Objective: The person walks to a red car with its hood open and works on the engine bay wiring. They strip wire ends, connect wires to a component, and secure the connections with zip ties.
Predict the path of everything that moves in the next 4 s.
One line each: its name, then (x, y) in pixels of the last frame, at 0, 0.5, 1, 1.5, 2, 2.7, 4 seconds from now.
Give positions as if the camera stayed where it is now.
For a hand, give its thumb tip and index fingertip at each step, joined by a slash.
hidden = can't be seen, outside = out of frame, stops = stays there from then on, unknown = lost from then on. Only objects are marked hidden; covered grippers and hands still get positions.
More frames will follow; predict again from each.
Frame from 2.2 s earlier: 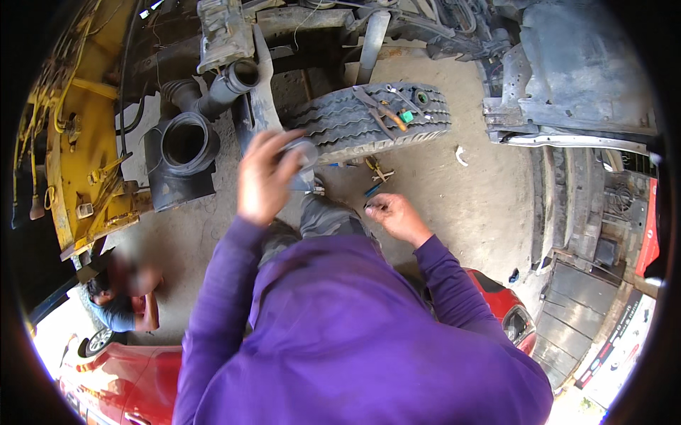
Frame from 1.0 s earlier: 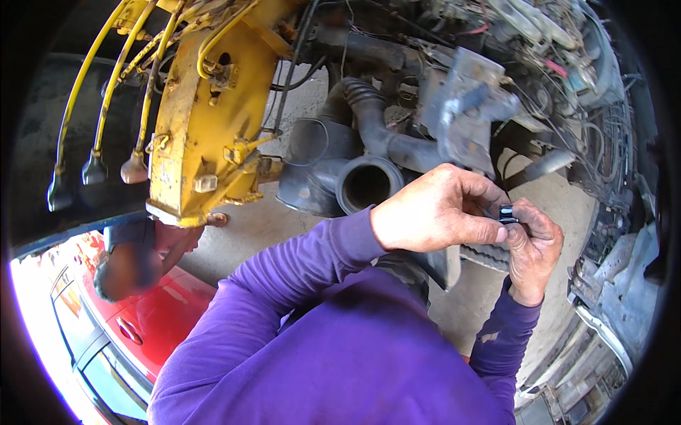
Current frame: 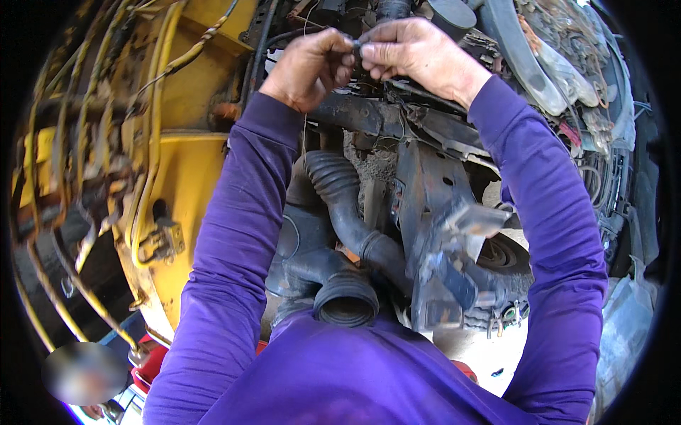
small black fitting: (356, 46) (380, 77) (381, 79) (376, 80) (375, 80) (373, 81) hidden
left hand: (345, 42)/(346, 47) (369, 91)/(370, 79) (371, 87)/(375, 77) (367, 91)/(367, 85) (367, 92)/(368, 85) (362, 94)/(362, 89) (318, 151)/(319, 146)
right hand: (360, 48)/(356, 52) (384, 81)/(388, 76) (385, 87)/(382, 75) (381, 81)/(378, 71) (382, 82)/(380, 78) (382, 83)/(376, 79) (497, 357)/(490, 350)

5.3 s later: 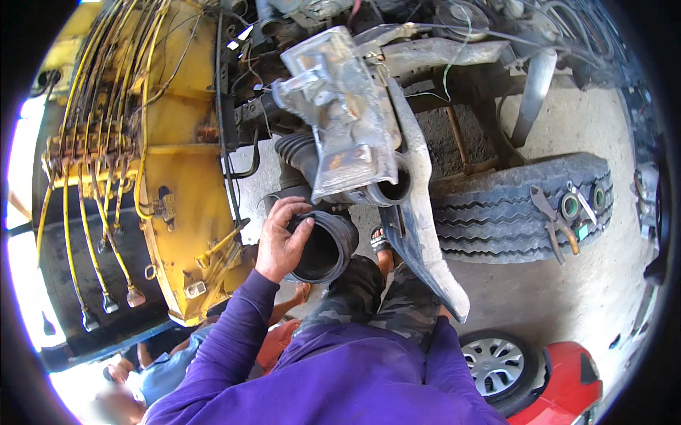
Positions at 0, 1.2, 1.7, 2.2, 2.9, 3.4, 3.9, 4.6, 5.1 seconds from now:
small black fitting: hidden hidden hidden hidden (492, 353) (474, 277) (482, 279) (469, 296) (442, 296)
left hand: (309, 222)/(308, 210) (295, 224)/(296, 211) (304, 224)/(307, 212) (310, 218)/(312, 205) (468, 364)/(484, 340) (442, 273)/(457, 276) (453, 280)/(467, 288) (427, 321)/(433, 307) (413, 315)/(419, 287)
right hand: (431, 301)/(426, 305) (425, 269)/(420, 272) (425, 320)/(424, 322) (434, 323)/(437, 320) (608, 350)/(547, 339) (476, 289)/(471, 270) (481, 288)/(472, 267) (466, 294)/(456, 267) (448, 300)/(446, 278)

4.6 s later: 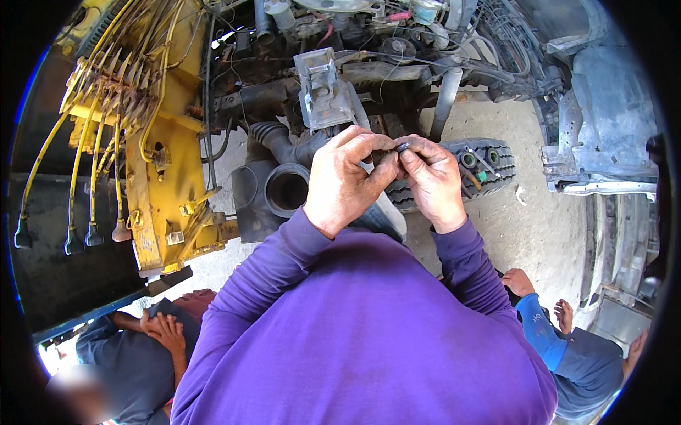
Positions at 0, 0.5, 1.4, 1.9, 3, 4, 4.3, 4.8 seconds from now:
small black fitting: (402, 148) (390, 154) (381, 174) (381, 170) (383, 159) (308, 149) (287, 147) (221, 86)
left hand: (386, 160)/(388, 145) (379, 163)/(378, 152) (372, 183)/(370, 181) (367, 172)/(369, 173) (371, 162)/(374, 163) (291, 147)/(298, 146) (283, 152)/(283, 156) (215, 90)/(220, 96)
right hand: (401, 153)/(394, 144) (394, 159)/(390, 147) (384, 183)/(383, 169) (390, 173)/(384, 159) (392, 160)/(383, 150) (315, 141)/(308, 144) (288, 145)/(289, 148) (220, 79)/(224, 88)

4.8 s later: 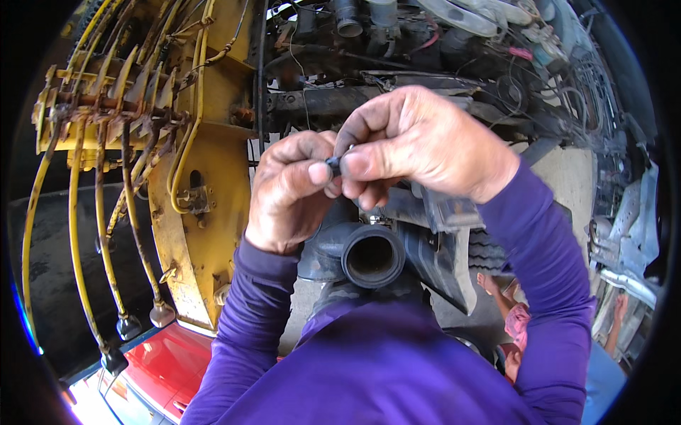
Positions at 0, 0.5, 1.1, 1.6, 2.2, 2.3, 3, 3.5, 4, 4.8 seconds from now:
small black fitting: (334, 165) (364, 65) (357, 74) (357, 76) (357, 80) (357, 79) (357, 79) (354, 75) hidden hidden
left hand: (322, 170)/(329, 178) (336, 84)/(332, 78) (352, 90)/(354, 86) (352, 86)/(351, 82) (354, 85)/(355, 83) (354, 84)/(355, 83) (351, 83)/(350, 80) stops
right hand: (343, 162)/(337, 164) (367, 68)/(370, 68) (363, 73)/(360, 71) (360, 80)/(360, 76) (360, 82)/(361, 78) (361, 81)/(360, 77) (358, 85)/(358, 78) stops

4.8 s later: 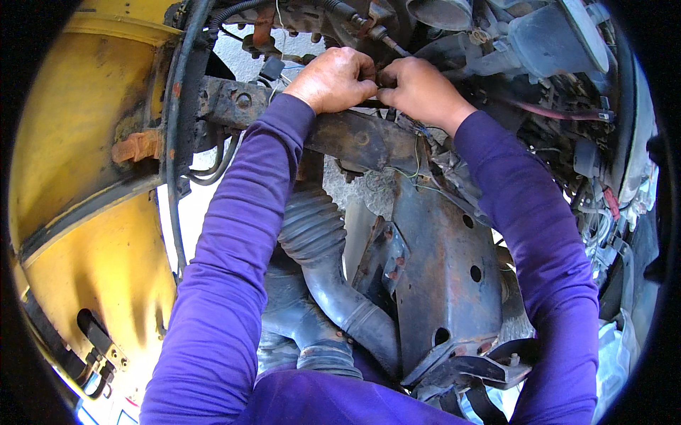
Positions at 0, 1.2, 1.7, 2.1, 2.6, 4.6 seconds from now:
right hand: (379, 93)/(388, 86) (383, 87)/(389, 91) (378, 92)/(388, 83) (382, 89)/(385, 83) (392, 98)/(403, 94) (384, 97)/(388, 95)

